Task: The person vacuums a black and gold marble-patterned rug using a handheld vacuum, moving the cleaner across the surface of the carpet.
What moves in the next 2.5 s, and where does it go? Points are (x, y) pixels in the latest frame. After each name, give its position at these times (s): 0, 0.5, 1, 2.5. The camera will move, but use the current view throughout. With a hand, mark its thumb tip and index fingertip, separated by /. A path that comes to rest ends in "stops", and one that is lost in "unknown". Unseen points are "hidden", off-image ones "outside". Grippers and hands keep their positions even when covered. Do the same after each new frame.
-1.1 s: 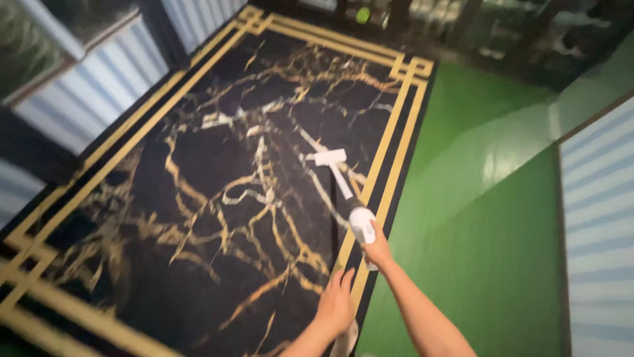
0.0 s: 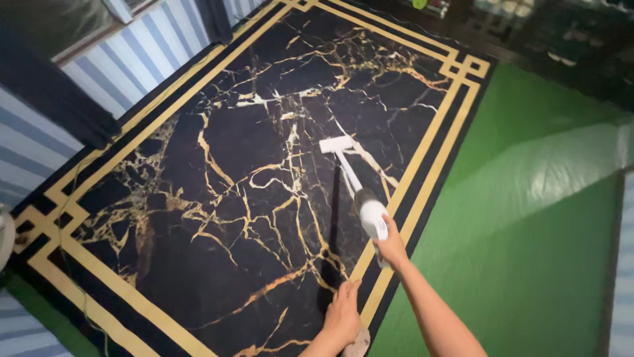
white handheld stick vacuum: (364, 198) (361, 229) (346, 293) (332, 220)
left hand: (351, 312)/(357, 283) (343, 316)/(350, 287) (349, 335)/(356, 303) (324, 286)/(320, 258)
right hand: (378, 245)/(385, 218) (374, 277)/(381, 243) outside/(369, 322) (351, 245)/(356, 214)

